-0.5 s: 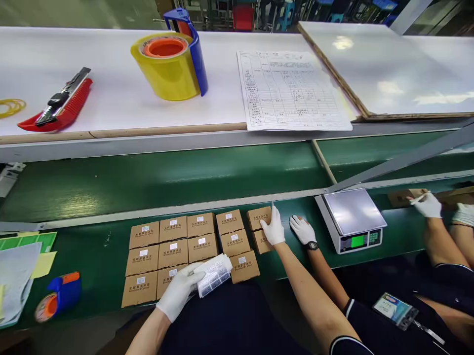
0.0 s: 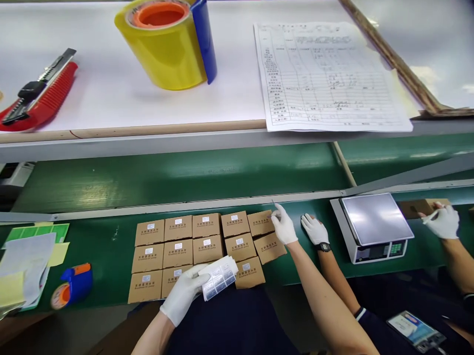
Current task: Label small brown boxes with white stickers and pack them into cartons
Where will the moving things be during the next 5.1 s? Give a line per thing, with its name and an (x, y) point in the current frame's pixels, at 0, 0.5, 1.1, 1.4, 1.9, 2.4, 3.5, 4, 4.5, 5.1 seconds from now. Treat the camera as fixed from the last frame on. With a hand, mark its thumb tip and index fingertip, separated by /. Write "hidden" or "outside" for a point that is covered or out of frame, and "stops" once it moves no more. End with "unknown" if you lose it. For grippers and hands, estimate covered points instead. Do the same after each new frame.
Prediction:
white sticker sheet: (219, 276) (217, 274) (218, 274) (218, 276) (221, 282) (218, 285) (216, 283) (200, 283) (113, 243) (119, 243)
stack of labelled brown boxes: (147, 258) (147, 258) (147, 258) (147, 258) (147, 258) (147, 258) (147, 258) (147, 258) (147, 258) (125, 284)
left hand: (211, 274)/(216, 267) (209, 267)/(215, 266) (208, 266)/(214, 262) (209, 270)/(215, 265) (212, 281)/(217, 273) (209, 285)/(214, 277) (206, 284)/(212, 277) (185, 286)/(192, 278) (79, 239)/(89, 234) (116, 256)/(119, 258)
right hand: (274, 217)/(275, 204) (264, 215)/(261, 203) (264, 215)/(260, 204) (265, 214)/(273, 199) (269, 245)/(286, 234) (274, 238)/(271, 240) (269, 238)/(268, 241) (283, 238)/(293, 233) (216, 288)/(229, 276) (125, 320)/(138, 287)

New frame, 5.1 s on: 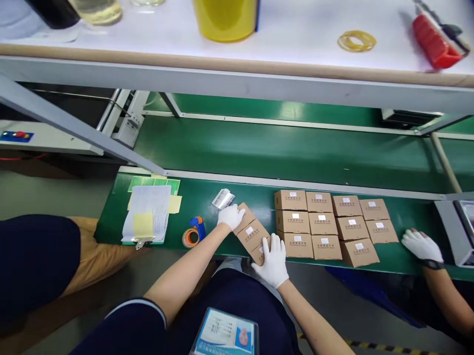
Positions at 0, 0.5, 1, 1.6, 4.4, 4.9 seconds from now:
stack of labelled brown boxes: (251, 235) (241, 246) (198, 332) outside hidden (239, 240)
large open cardboard carton: hidden (206, 352) (206, 352) (206, 352) outside outside
left hand: (244, 210)/(239, 213) (219, 234)/(221, 229) (162, 339)/(173, 325) outside outside unknown
right hand: (255, 263)/(262, 239) (247, 261)/(250, 236) (219, 352)/(206, 312) outside unknown

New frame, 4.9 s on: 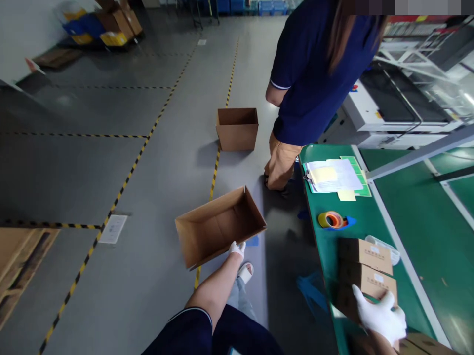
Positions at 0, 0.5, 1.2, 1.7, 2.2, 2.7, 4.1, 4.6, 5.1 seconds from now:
stack of labelled brown boxes: (367, 274) (383, 269) (453, 284) (332, 244) (230, 200) (229, 206) hidden (244, 210) hidden
large open cardboard carton: (203, 223) (226, 224) (226, 224) (226, 224) (226, 224) (226, 224) hidden hidden (228, 229)
right hand: (357, 286)/(389, 289) (358, 279)/(395, 289) (373, 286)/(408, 288) unknown

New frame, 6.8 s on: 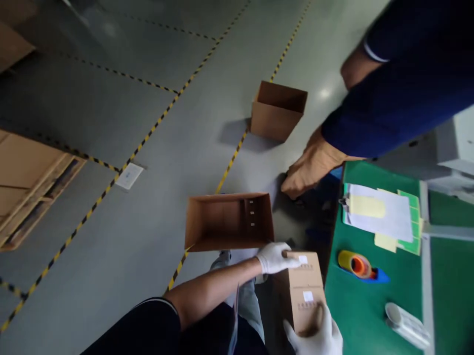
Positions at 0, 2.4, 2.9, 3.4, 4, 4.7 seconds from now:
stack of labelled brown boxes: (304, 291) (244, 225) (240, 211) stops
left hand: (302, 267)/(293, 260) (234, 212)/(235, 214) (232, 216)/(233, 222) (308, 288)/(302, 285) outside outside

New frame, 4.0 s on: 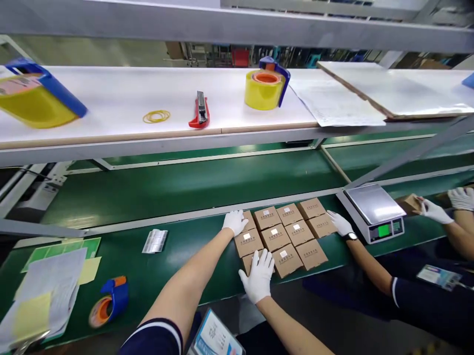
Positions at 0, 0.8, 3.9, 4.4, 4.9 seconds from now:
stack of labelled brown boxes: (249, 243) (224, 270) hidden outside outside
left hand: (248, 220)/(244, 216) (199, 272)/(204, 268) unknown
right hand: (243, 271)/(257, 252) (238, 286)/(228, 256) unknown

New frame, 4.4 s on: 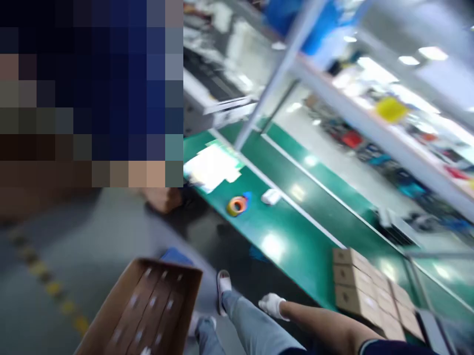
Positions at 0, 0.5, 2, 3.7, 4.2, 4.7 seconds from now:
stack of labelled brown boxes: (348, 278) (348, 278) (274, 275) hidden hidden hidden
large open cardboard carton: (144, 311) (144, 311) (144, 311) hidden (200, 257) hidden

